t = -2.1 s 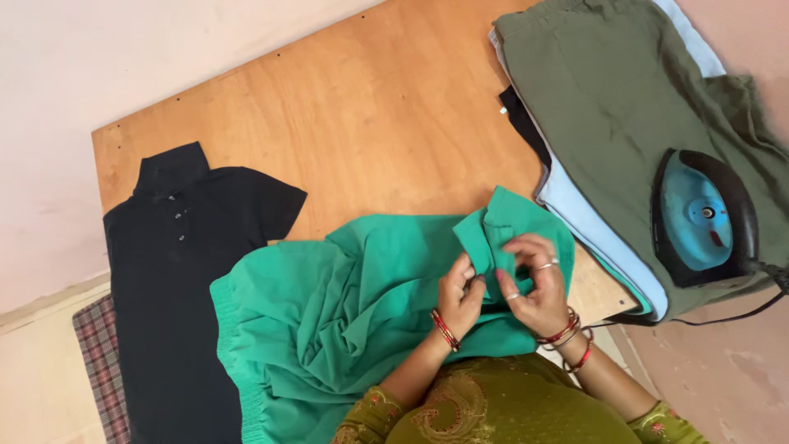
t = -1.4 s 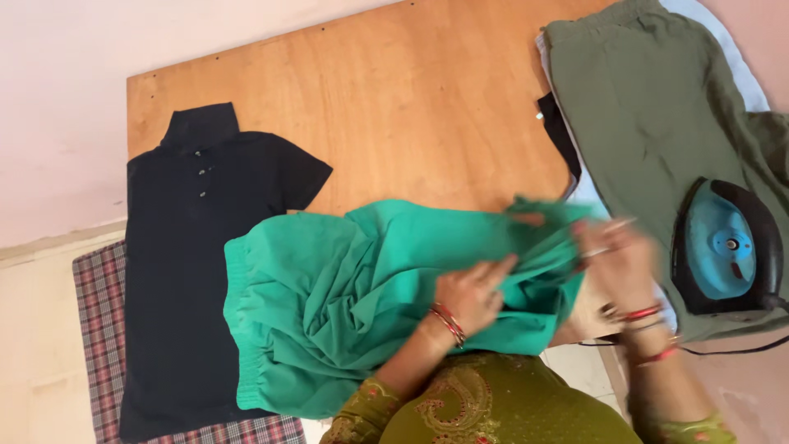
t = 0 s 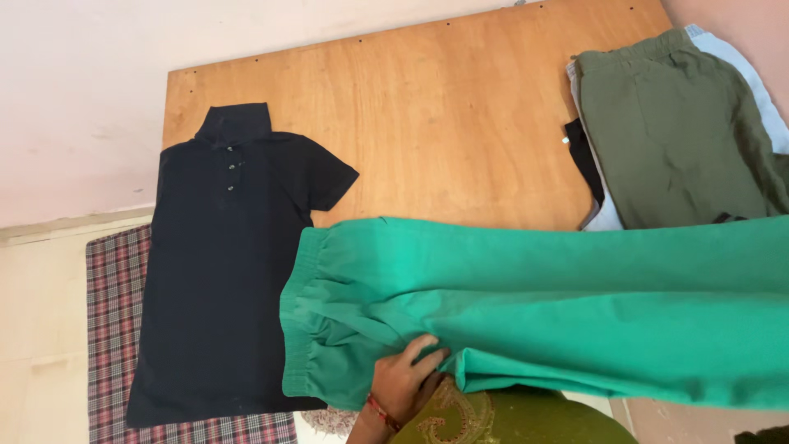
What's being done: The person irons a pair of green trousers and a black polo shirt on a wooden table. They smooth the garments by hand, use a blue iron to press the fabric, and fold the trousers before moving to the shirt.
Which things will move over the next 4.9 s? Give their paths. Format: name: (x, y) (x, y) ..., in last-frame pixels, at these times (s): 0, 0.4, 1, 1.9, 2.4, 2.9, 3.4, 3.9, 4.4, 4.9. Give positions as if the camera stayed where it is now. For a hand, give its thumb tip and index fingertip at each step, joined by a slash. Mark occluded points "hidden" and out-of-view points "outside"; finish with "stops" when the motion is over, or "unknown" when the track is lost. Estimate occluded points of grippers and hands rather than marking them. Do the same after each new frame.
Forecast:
green trousers: (542, 308) (523, 249) (414, 185) (444, 247) (434, 248) (439, 238) (443, 234) (442, 237) (492, 264) (660, 263)
blue and black iron: (727, 218) (727, 218) (727, 218) (709, 300) (761, 323) (518, 337) stops
left hand: (444, 375)/(446, 350) (325, 233)/(324, 213) (251, 284)/(256, 265) (356, 308)/(348, 301) (358, 302)/(345, 294) (356, 284)/(347, 272) (342, 264)/(346, 257) (277, 266)/(291, 259) (275, 174)/(291, 165) (666, 34)/(601, 19)

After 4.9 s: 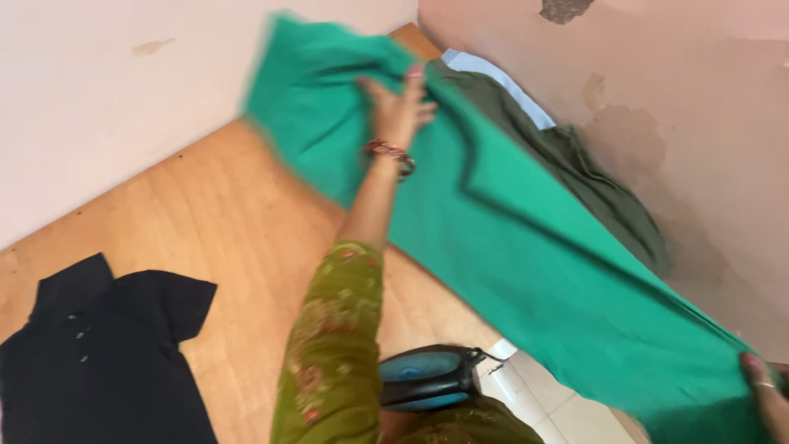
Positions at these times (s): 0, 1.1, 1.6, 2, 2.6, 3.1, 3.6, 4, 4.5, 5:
green trousers: (518, 247) (521, 214) (522, 193) stops
black polo shirt: (99, 388) (99, 388) (99, 388) (99, 388) outside (259, 391) (323, 347) (303, 248) (300, 259) (303, 375)
blue and black iron: (422, 377) (422, 377) (422, 377) (422, 377) (430, 372) (467, 311) (462, 312) (461, 307) (483, 303) (483, 303)
left hand: (411, 81)/(367, 80) (386, 332)/(351, 296) (361, 346)/(322, 320) (313, 360)/(271, 346) (228, 387)/(221, 384) (345, 307)/(306, 299) (296, 220)/(279, 216) (299, 262)/(253, 236) (260, 354)/(230, 356) outside
right hand: (751, 351)/(758, 366) (591, 149)/(605, 140) (561, 224)/(594, 189) (520, 306)/(529, 268) (418, 378)/(443, 352) (451, 302)/(484, 299) (445, 304)/(479, 304) (443, 300)/(476, 294) (395, 332)/(371, 298) (498, 367)/(469, 343)

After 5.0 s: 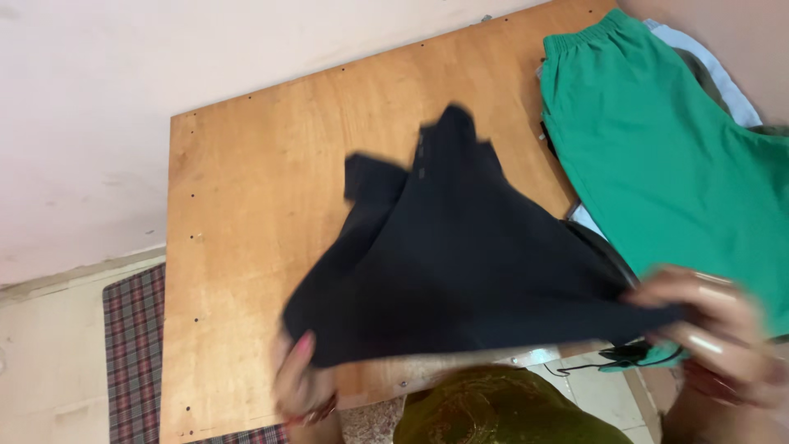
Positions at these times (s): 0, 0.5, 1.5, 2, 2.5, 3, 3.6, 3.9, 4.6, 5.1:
black polo shirt: (450, 253) (432, 218) (443, 258) (445, 250) (441, 237) (437, 226) (435, 242) (435, 242) (435, 242) (425, 220)
left hand: (311, 341)/(310, 303) (303, 151)/(292, 127) (395, 418)/(380, 413) (389, 246)/(372, 229) (379, 173)/(347, 166) (342, 169)/(307, 153) (374, 210)/(342, 192) (370, 220)/(338, 205) (417, 272)/(364, 248) (415, 295)/(363, 254)
right hand: (651, 306)/(625, 276) (615, 114)/(599, 95) (548, 358)/(550, 345) (497, 235)/(517, 191) (469, 136)/(511, 111) (494, 110)/(530, 89) (449, 158)/(465, 126) (447, 262)/(452, 220) (460, 272)/(470, 232) (473, 268)/(479, 227)

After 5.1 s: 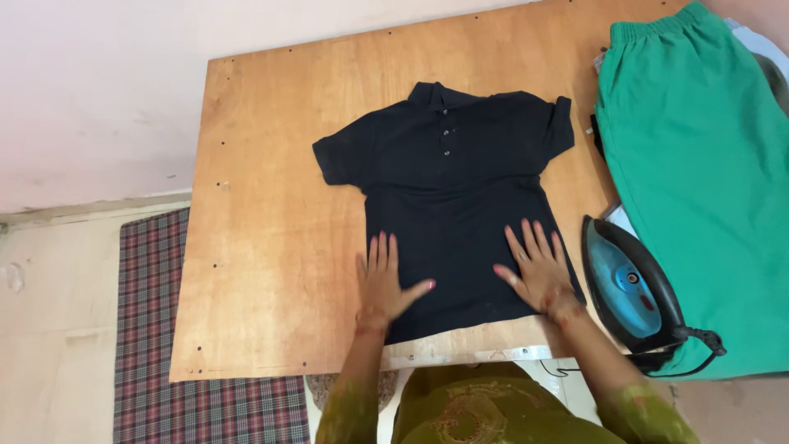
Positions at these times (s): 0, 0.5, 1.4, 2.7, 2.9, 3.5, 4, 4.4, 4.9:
black polo shirt: (454, 212) (453, 221) (453, 221) (442, 222) (443, 226) (432, 231) (447, 248) (451, 253) (420, 223)
blue and black iron: (629, 284) (624, 283) (533, 274) (445, 292) (459, 307) (547, 275) (530, 270) (516, 223) (474, 271)
left hand: (433, 286)/(387, 237) (480, 334)/(446, 278) (459, 339)/(471, 322) (373, 324)/(360, 305) (416, 300)/(391, 272) (477, 323)/(481, 306) (485, 327)/(477, 301) (415, 308)/(380, 287) (393, 311)/(367, 283)
right hand: (497, 269)/(511, 229) (639, 266)/(661, 268) (538, 283)/(556, 268) (421, 294)/(440, 273) (437, 310)/(458, 286) (542, 264)/(559, 269) (528, 263)/(547, 256) (509, 202)/(533, 200) (462, 259)/(479, 248)

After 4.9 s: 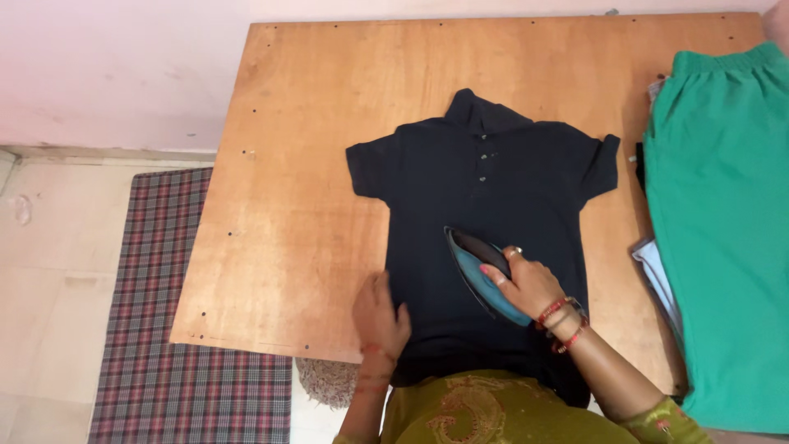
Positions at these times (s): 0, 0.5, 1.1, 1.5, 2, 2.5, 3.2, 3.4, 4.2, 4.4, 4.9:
black polo shirt: (481, 220) (481, 220) (481, 220) (481, 220) (486, 199) (475, 235) (487, 242) (487, 248) (476, 271) (487, 273) (471, 269)
blue and black iron: (491, 276) (445, 189) (429, 167) (462, 272) (449, 221) (547, 241) (592, 298) (614, 316) (633, 308) (601, 279) (534, 211)
left hand: (406, 303)/(385, 271) (435, 265)/(398, 234) (429, 263)/(398, 234) (396, 244)/(376, 220) (370, 201)/(368, 192) (361, 211)/(355, 204) (422, 286)/(399, 270) (415, 303)/(396, 281) (524, 373)/(528, 354) (461, 262)/(448, 233) (389, 255)/(377, 243)
right hand: (487, 264)/(504, 254) (435, 165)/(454, 170) (418, 147)/(439, 151) (454, 262)/(471, 252) (437, 208)/(458, 207) (547, 224)/(576, 230) (596, 278)/(619, 287) (618, 298)/(640, 309) (644, 297)/(642, 306) (610, 268)/(615, 273) (532, 190)/(554, 197)

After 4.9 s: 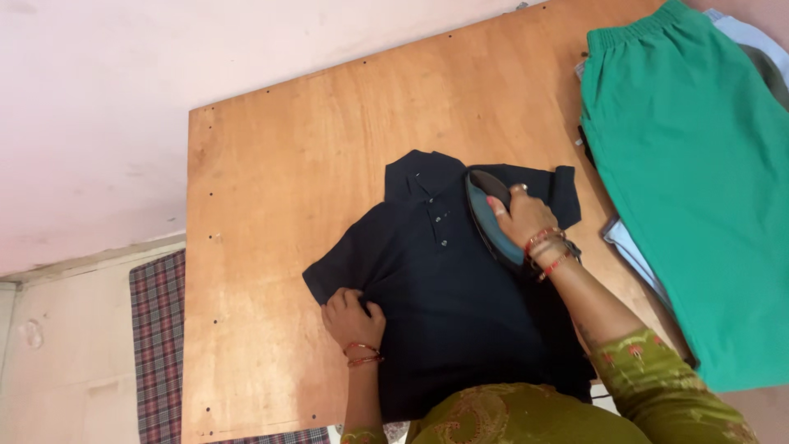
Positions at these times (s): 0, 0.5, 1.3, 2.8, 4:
black polo shirt: (456, 290) (461, 284) (461, 284) (498, 284) (431, 229)
blue and black iron: (498, 220) (493, 249) (484, 229) (633, 288) (633, 288)
left hand: (374, 298)/(360, 289) (422, 241)/(391, 213) (411, 250)/(370, 227) (524, 375)/(517, 336) (492, 372)/(479, 342)
right hand: (490, 200)/(515, 200) (482, 235)/(501, 226) (471, 215)/(494, 210) (521, 308)/(527, 289) (533, 191)/(522, 201)

